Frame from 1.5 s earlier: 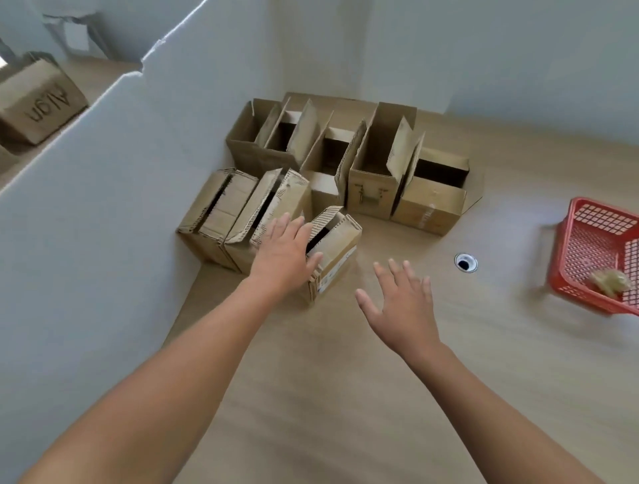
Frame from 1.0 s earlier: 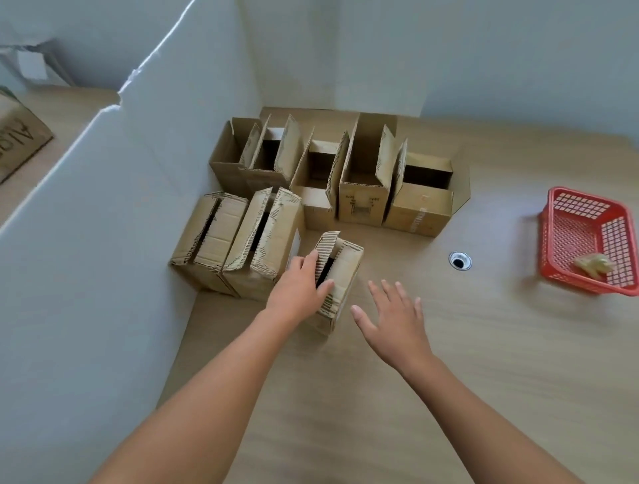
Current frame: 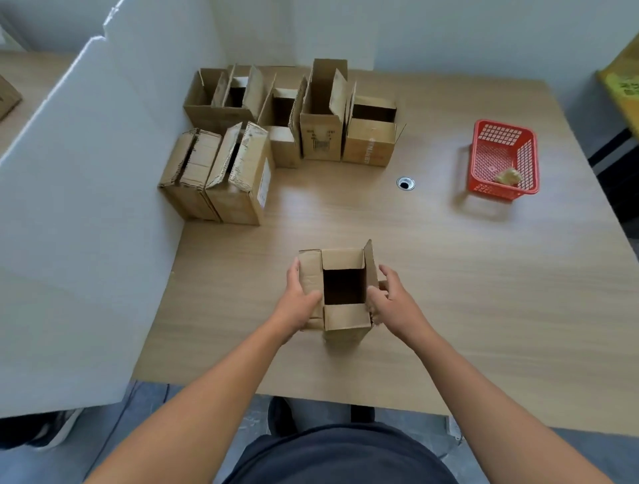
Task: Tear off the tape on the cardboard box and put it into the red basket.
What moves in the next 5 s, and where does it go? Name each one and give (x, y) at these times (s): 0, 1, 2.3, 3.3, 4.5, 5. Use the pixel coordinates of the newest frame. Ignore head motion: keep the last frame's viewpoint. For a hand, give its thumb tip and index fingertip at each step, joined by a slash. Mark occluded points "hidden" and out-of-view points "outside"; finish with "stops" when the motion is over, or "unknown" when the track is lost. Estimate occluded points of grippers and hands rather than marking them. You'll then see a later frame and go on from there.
small brown cardboard box: (343, 295) (397, 293) (400, 320) (401, 327) (390, 328) (385, 331)
strip of printed packing tape: hidden (389, 269) (385, 306) (385, 312) (377, 317) (375, 316)
left hand: (321, 294)/(299, 258) (377, 284)/(365, 281) (392, 280)/(395, 285) (377, 275)/(378, 284) (353, 281)/(356, 283) (360, 305)/(364, 289)
right hand: (370, 288)/(379, 265) (412, 279)/(409, 268) (399, 304)/(402, 282) (400, 311)/(408, 297) (394, 316)/(401, 300) (393, 316)/(388, 289)

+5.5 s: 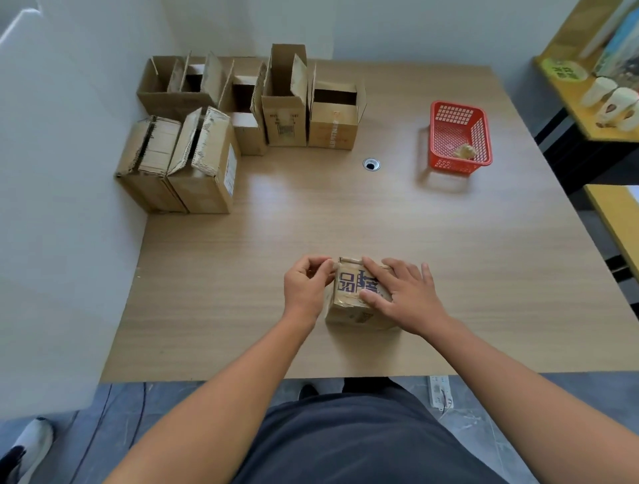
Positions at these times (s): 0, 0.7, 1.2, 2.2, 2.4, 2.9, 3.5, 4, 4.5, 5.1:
small brown cardboard box: (361, 295) (358, 296) (357, 299) (355, 301) (354, 300) (355, 301) (354, 301) (352, 303) (355, 302) (350, 305)
strip of printed packing tape: (350, 281) (349, 287) (349, 287) (345, 289) (343, 289) (344, 289) (338, 294) stops
left hand: (332, 267)/(333, 264) (336, 278)/(337, 277) (335, 280)/(340, 264) (326, 295)/(327, 275) (325, 293)/(325, 290) (321, 294)/(321, 299) (341, 332)/(320, 270) (327, 329)/(323, 299) (324, 315)/(327, 315) (319, 291)/(315, 285)
right hand: (365, 288)/(366, 255) (360, 295)/(363, 259) (358, 296)/(361, 261) (355, 304)/(360, 263) (352, 307)/(359, 263) (354, 305)/(359, 262) (355, 306)/(356, 264) (352, 304)/(356, 263) (349, 316)/(357, 263) (349, 318)/(356, 265)

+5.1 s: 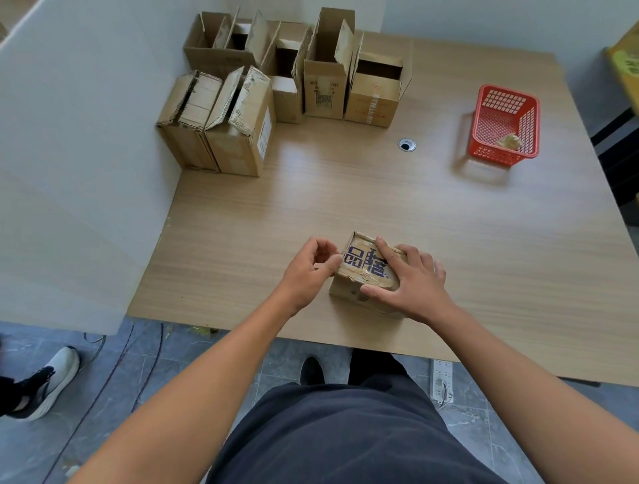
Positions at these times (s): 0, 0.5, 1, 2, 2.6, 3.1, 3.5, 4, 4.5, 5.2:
small brown cardboard box: (367, 274) (365, 274) (361, 274) (356, 278) (366, 259) (401, 270) (407, 271) stops
strip of printed packing tape: (357, 260) (355, 262) (354, 266) (335, 274) (345, 245) (414, 275) (420, 279) (421, 277) (411, 267) (412, 266)
left hand: (339, 257)/(335, 251) (342, 273)/(342, 253) (330, 268)/(337, 263) (325, 275)/(329, 272) (337, 244)/(336, 240) (410, 276)/(414, 266) (415, 285)/(415, 281) (431, 288)/(413, 279) (409, 274)/(406, 266) (414, 271)/(404, 267)
right hand: (365, 286)/(378, 238) (360, 286)/(378, 238) (355, 290)/(374, 241) (353, 291)/(342, 260) (365, 274)/(357, 240) (424, 293)/(434, 278) (432, 292)/(425, 259) stops

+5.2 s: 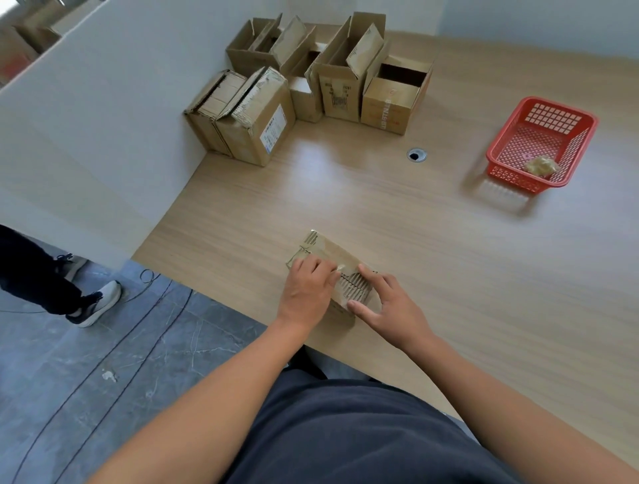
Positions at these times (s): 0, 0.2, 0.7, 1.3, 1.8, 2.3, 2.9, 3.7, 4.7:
small brown cardboard box: (332, 272) (336, 273) (335, 275) (334, 270) (326, 268) (318, 263) (312, 261) (307, 260) (286, 265)
strip of printed packing tape: (338, 269) (332, 272) (326, 264) (321, 257) (312, 252) (304, 233) (302, 231) (301, 228) (271, 232)
left hand: (338, 275)/(332, 269) (339, 274)/(331, 268) (334, 272)/(323, 261) (322, 260)/(316, 258) (321, 260)/(309, 253) (301, 242)/(303, 230) (295, 233)/(295, 235) (301, 223)/(296, 231) (263, 232)/(266, 231)
right hand: (349, 301)/(360, 263) (349, 301)/(360, 264) (347, 301)/(359, 265) (339, 299)/(359, 268) (325, 293)/(350, 257) (311, 274)/(336, 251) (309, 268)/(332, 241) (292, 271)/(333, 245) (265, 287)/(293, 248)

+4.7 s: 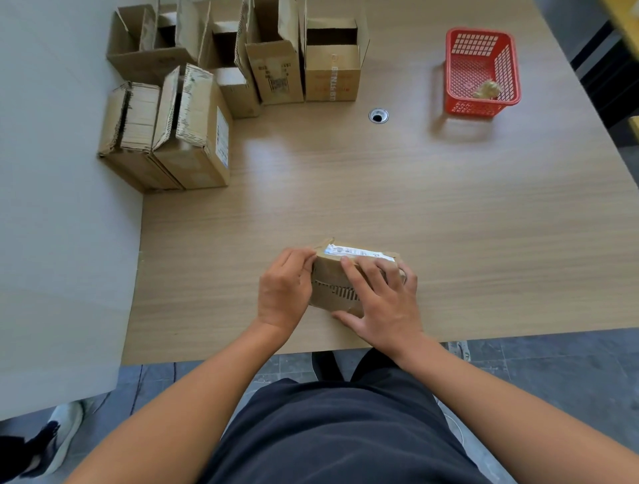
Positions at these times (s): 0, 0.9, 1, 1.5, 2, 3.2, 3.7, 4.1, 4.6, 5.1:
small brown cardboard box: (351, 280) (338, 273) (339, 271) (339, 258) (341, 250) (341, 255) (339, 252) (342, 251) (342, 253) (352, 257)
strip of printed packing tape: (316, 253) (303, 279) (305, 277) (305, 259) (311, 245) (310, 255) (310, 257) (309, 263) (305, 266) (312, 254)
left hand: (308, 257)/(310, 255) (299, 252)/(304, 245) (301, 248)/(304, 244) (301, 232)/(304, 229) (298, 229)/(312, 225) (300, 253)/(299, 249) (301, 269)/(299, 263) (318, 272)/(298, 251) (321, 271)/(308, 256) (316, 260)/(306, 244)
right hand: (336, 314)/(349, 259) (343, 307)/(345, 243) (343, 305)/(346, 241) (339, 286)/(347, 226) (341, 271)/(350, 216) (338, 271)/(349, 216) (339, 270)/(349, 216) (338, 270)/(350, 215) (343, 275)/(352, 217) (345, 278)/(359, 228)

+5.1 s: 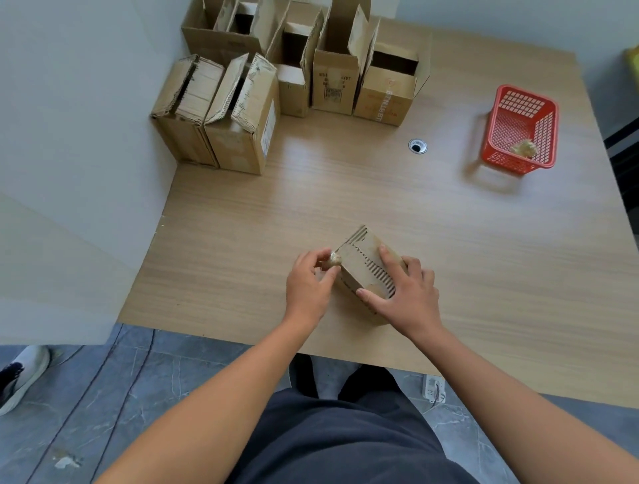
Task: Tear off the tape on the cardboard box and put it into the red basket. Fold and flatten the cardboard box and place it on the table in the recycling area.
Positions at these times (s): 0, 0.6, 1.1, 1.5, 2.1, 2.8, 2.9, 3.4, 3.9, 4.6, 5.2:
small brown cardboard box: (370, 271) (427, 258) (464, 237) (504, 230) (580, 204) (590, 186) (589, 186) (553, 206) (423, 248) (399, 254) (406, 262)
strip of printed packing tape: (332, 259) (389, 236) (425, 229) (444, 210) (518, 170) (521, 148) stops
left hand: (336, 266)/(331, 248) (389, 235)/(384, 232) (439, 235)/(433, 223) (456, 212)/(447, 205) (524, 164)/(526, 152) (529, 139)/(525, 140) (530, 136)/(526, 138) (529, 199)/(524, 192) (426, 255)/(399, 232) (372, 250)/(386, 231) (384, 217)/(373, 236)
right hand: (360, 290)/(384, 246) (425, 263)/(454, 235) (474, 233)/(495, 212) (514, 228)/(534, 211) (577, 206)/(613, 191) (584, 193)/(605, 187) (583, 193)/(606, 186) (560, 213)/(572, 196) (431, 265)/(443, 232) (418, 258)/(432, 236) (415, 274)/(413, 269)

